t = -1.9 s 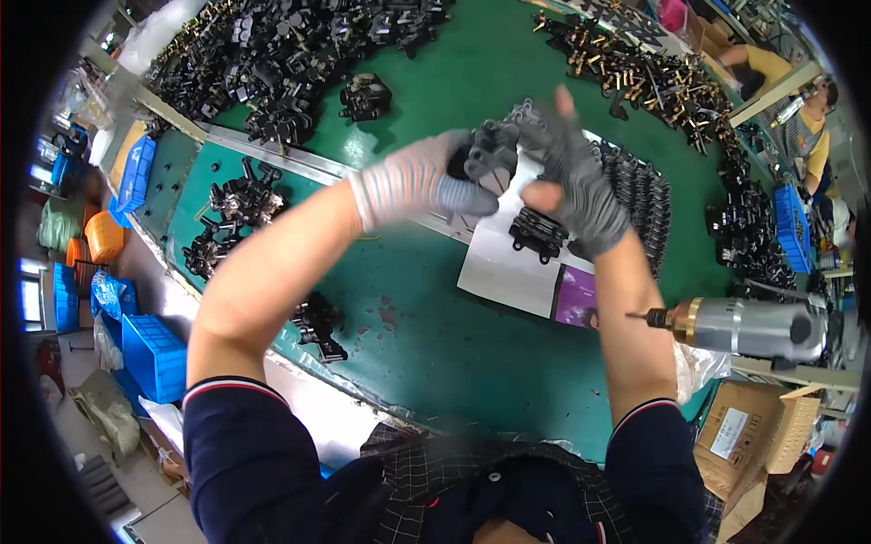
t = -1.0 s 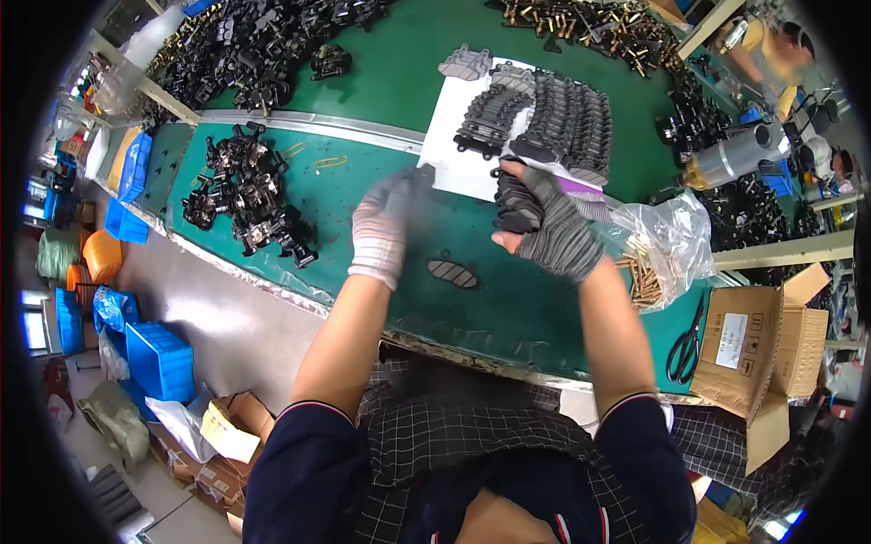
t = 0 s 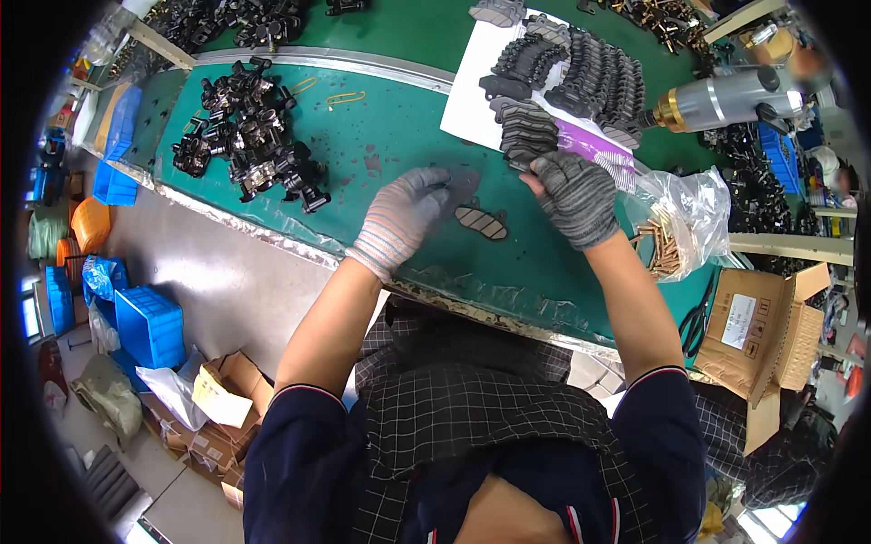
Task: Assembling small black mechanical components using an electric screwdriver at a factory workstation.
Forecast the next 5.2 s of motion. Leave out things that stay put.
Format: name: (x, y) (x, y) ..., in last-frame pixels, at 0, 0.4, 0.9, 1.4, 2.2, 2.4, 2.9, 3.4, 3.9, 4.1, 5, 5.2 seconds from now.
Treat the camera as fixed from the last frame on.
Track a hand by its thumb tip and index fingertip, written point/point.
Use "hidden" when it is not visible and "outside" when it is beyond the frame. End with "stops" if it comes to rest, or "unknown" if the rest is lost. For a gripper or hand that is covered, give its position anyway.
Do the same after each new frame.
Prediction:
black brake caliper: (302, 177) (302, 177) (302, 177) (302, 177) (465, 222) (485, 198) (485, 198) (485, 198) (479, 195) (470, 202) (501, 218) (502, 226)
grooved brake pad: (480, 222) (480, 222) (479, 220) (513, 229) (525, 264) (532, 265) (516, 265) (485, 231) hidden hidden hidden hidden
dark brake pad: (452, 188) (453, 178) (447, 189) (505, 196) (511, 231) (512, 239) (515, 257) (485, 225) hidden hidden hidden hidden
brass pin: hidden hidden hidden hidden hidden hidden hidden hidden hidden hidden (544, 236) (495, 255)
left hand: (450, 190)/(451, 175) (448, 181)/(448, 168) (434, 194)/(440, 180) (491, 214)/(495, 202) (455, 231)/(474, 199) (491, 262)/(508, 227) (489, 269)/(493, 242) (451, 241)/(457, 212) (466, 218)/(496, 194) (461, 220)/(468, 171) (481, 171)/(503, 185) (490, 214)/(499, 212)
right hand: (526, 182)/(534, 159) (527, 174)/(530, 154) (494, 233)/(502, 207) (506, 233)/(509, 198) (523, 276)/(530, 253) (527, 280)/(529, 255) (530, 273)/(535, 253) (499, 250)/(513, 227) (498, 232)/(501, 216) (634, 243)/(638, 231) (547, 242)/(550, 228) (528, 261)/(520, 253)

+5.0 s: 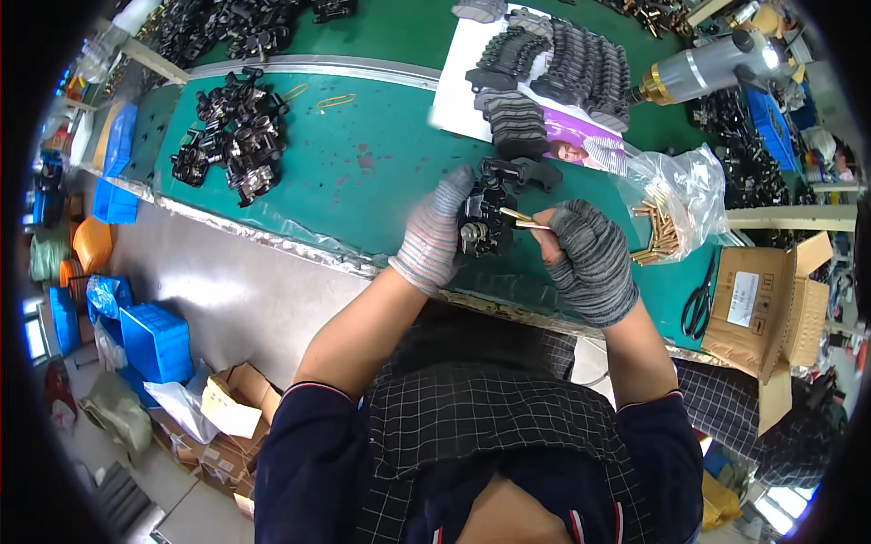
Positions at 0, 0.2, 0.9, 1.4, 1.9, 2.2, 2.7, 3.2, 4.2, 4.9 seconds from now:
silver electric screwdriver: (705, 69) (705, 69) (705, 69) (702, 85) (619, 124) (689, 161) (655, 212) (684, 206) (709, 95) (709, 95)
black brake caliper: (490, 211) (492, 219) (527, 203) (517, 185) (504, 212) (513, 214) (533, 205) (522, 208) (242, 57) hidden
black brake caliper: (255, 177) (255, 177) (255, 177) (255, 177) (255, 177) (255, 177) (255, 177) (255, 177) (255, 177) (466, 156)
dark brake pad: (538, 173) (538, 173) (538, 173) (538, 173) (538, 173) (538, 173) (538, 173) (538, 173) (538, 173) (532, 209)
brass pin: (516, 215) (520, 211) (532, 200) (518, 173) (510, 198) hidden hidden hidden hidden hidden
brass pin: (533, 226) (487, 248) (524, 240) (533, 211) (521, 245) (531, 237) (531, 238) (531, 240) hidden hidden
left hand: (466, 167)/(491, 179) (479, 208)/(488, 207) (504, 159)/(535, 171) (488, 139)/(533, 157) (479, 156)/(526, 184) (491, 157)/(536, 180) (527, 158)/(561, 173) (497, 158)/(539, 175) (245, 56)/(250, 44) (491, 173)/(505, 141)
right hand: (537, 232)/(538, 217) (521, 252)/(511, 244) (522, 254)/(532, 235) (696, 103)/(672, 48) (608, 174)/(593, 71) (692, 198)/(665, 78) (632, 258)/(607, 146) (648, 255)/(628, 136) (632, 118)/(648, 104) (540, 228)/(547, 196)

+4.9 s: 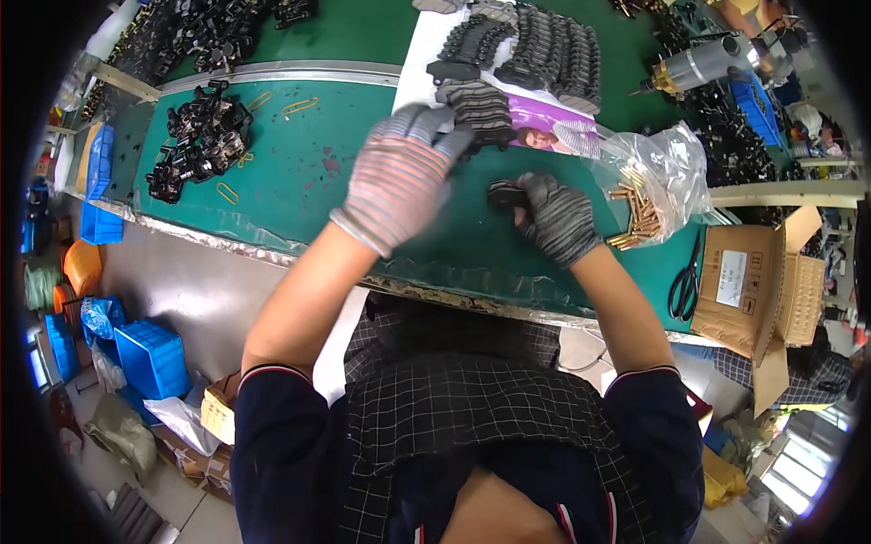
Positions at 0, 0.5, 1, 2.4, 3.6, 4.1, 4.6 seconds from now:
black brake caliper: (429, 147) (430, 157) (430, 157) (501, 223) (511, 254) (498, 255) (466, 200)
dark brake pad: (506, 196) (494, 230) (431, 177) hidden hidden hidden hidden
brass pin: hidden hidden hidden (546, 227) (550, 240) (512, 243) (477, 188)
left hand: (456, 162)/(468, 129) (473, 241)/(474, 214) (396, 187)/(394, 164) (473, 169)/(506, 188) (494, 197)/(531, 214) (483, 195)/(514, 208) (434, 150)/(476, 161)
right hand: (516, 215)/(522, 182) (516, 244)/(519, 219) (449, 194)/(456, 169) (557, 220)/(559, 202) (546, 245)/(548, 227) (526, 250)/(528, 234) (480, 241)/(495, 222)

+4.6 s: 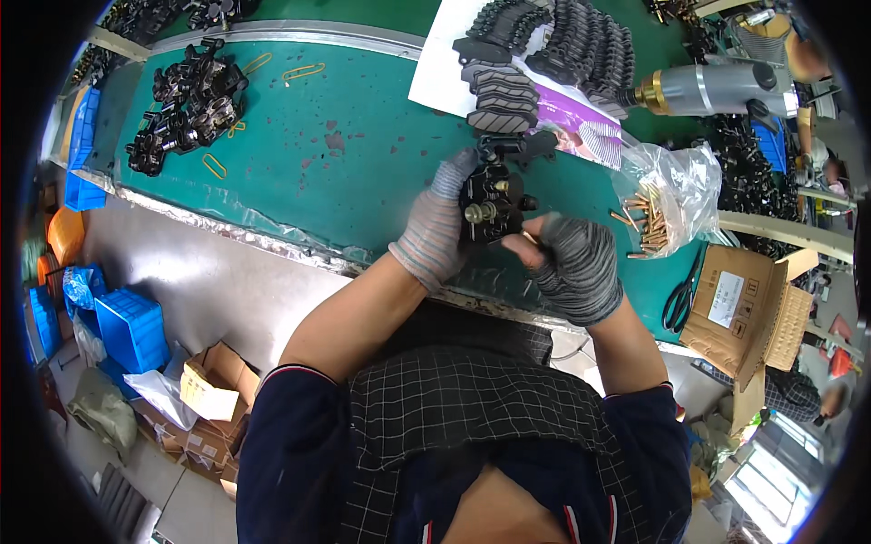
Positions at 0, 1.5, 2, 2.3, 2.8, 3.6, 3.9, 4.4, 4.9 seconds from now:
silver electric screwdriver: (714, 90) (714, 90) (684, 141) (681, 170) (724, 244) (685, 212) (744, 74) stops
black brake caliper: (493, 201) (537, 207) (499, 192) (504, 204) (515, 202) (513, 193) (362, 54) outside hidden
black brake caliper: hidden hidden (205, 120) (205, 120) (205, 120) (205, 120) (205, 120) (205, 120) (280, 113)
dark brake pad: (536, 146) (536, 146) (536, 146) (536, 146) (536, 146) (536, 146) (536, 146) (526, 154) (491, 127)
brass pin: (501, 186) (545, 195) (505, 172) (508, 185) hidden hidden hidden hidden hidden
brass pin: (528, 237) (543, 245) (507, 221) (507, 234) (523, 231) hidden hidden hidden hidden
left hand: (462, 140)/(500, 154) (523, 142)/(549, 157) (472, 126)/(510, 144) (475, 140)/(520, 164) (494, 142)/(531, 172) (482, 135)/(524, 160) (330, 23)/(368, 27) (230, 6)/outside (281, 128)/(291, 99)
right hand: (502, 247)/(518, 226) (611, 251)/(672, 216) (749, 163)/(638, 38) (732, 200)/(638, 69) (766, 331)/(741, 150) (722, 291)/(667, 123) (606, 105)/(644, 88) (547, 168)/(550, 136) (501, 142)/(513, 120)

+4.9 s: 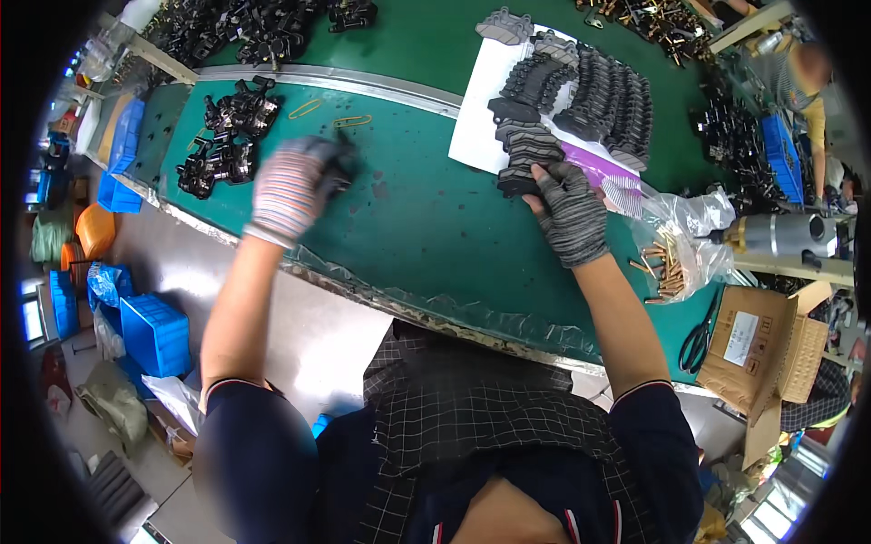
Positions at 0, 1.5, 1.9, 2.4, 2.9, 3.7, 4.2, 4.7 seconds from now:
silver electric screwdriver: (783, 235) (783, 235) (783, 235) (783, 235) (783, 235) (783, 235) (728, 131) (676, 194)
black brake caliper: (331, 163) (501, 196) (491, 238) (535, 282) (511, 269) (514, 268) (508, 242) (495, 239)
brass pin: hidden hidden (619, 263) (596, 251) (532, 251) (517, 246) (511, 225) (510, 227)
brass pin: hidden hidden hidden hidden hidden (523, 290) (517, 268) (513, 271)
left hand: (330, 175)/(339, 149) (484, 212)/(504, 182) (485, 251)/(468, 207) (509, 230)/(528, 226) (491, 216)/(521, 221) (492, 210)/(531, 214) (487, 191)/(523, 207) (483, 189)/(525, 204)
right hand: (529, 197)/(540, 177) (512, 228)/(515, 210) (629, 268)/(635, 262) (582, 267)/(590, 254) (546, 265)/(557, 252) (543, 300)/(542, 284) (748, 137)/(696, 65) (656, 211)/(591, 101)

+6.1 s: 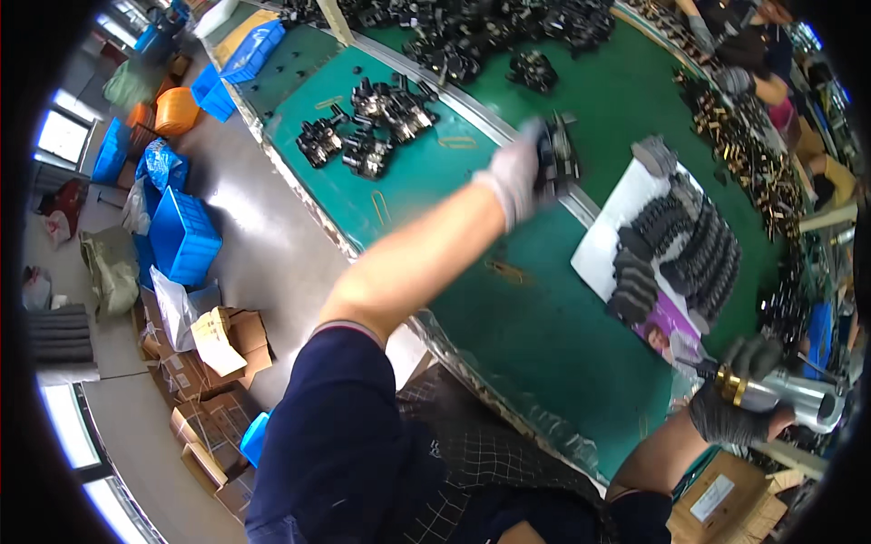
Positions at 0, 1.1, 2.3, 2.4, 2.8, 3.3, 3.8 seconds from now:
silver electric screwdriver: (778, 394) (771, 354) stops
black brake caliper: (370, 152) (540, 286) (604, 349) (604, 349) (604, 349) (604, 357) (603, 371)
black brake caliper: (406, 116) (563, 243) (546, 246) stops
pair of brake pads: hidden hidden (588, 394) (583, 396) (596, 367) hidden hidden
brass pin: hidden hidden hidden hidden hidden (678, 401) (628, 400)
left hand: (543, 116)/(569, 135) (539, 287)/(548, 249) (557, 391)/(575, 375) (558, 390)/(576, 372) (572, 367)/(591, 350) (598, 359)/(628, 341) (609, 351)/(603, 344)
right hand: (783, 426)/(800, 335) (641, 354)/(656, 339) (589, 410)/(607, 394) (590, 411)/(607, 395) (602, 379)/(620, 367) (669, 415)/(677, 403) (626, 411)/(633, 403)

